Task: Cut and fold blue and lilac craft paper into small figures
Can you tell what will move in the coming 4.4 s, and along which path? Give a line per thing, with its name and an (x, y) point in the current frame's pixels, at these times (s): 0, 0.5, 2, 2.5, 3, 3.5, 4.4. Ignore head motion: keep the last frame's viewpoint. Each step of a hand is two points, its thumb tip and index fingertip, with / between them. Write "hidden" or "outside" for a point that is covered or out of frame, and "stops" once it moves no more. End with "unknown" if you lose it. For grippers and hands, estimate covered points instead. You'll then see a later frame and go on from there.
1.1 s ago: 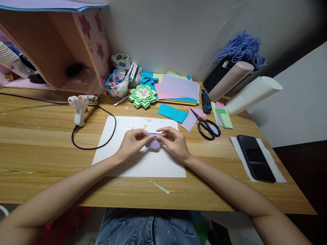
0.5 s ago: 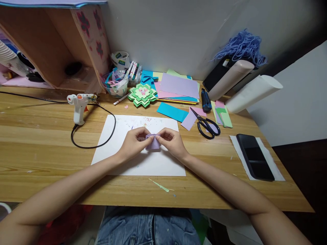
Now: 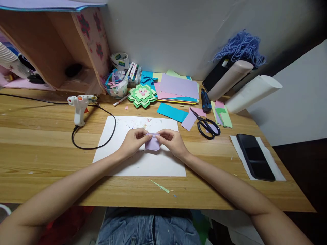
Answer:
folded lilac paper: (153, 142) (152, 144) (154, 135) (155, 130) stops
left hand: (153, 136)/(152, 139) (154, 137)/(152, 140) (155, 139)/(155, 146) (155, 138)/(157, 142) (155, 138)/(155, 142) (156, 138)/(153, 143) (156, 135)/(150, 141)
right hand: (156, 137)/(155, 138) (154, 138)/(155, 139) (155, 142)/(155, 142) (157, 136)/(158, 136) (156, 137)/(158, 136) (158, 136)/(162, 132) (159, 133)/(160, 129)

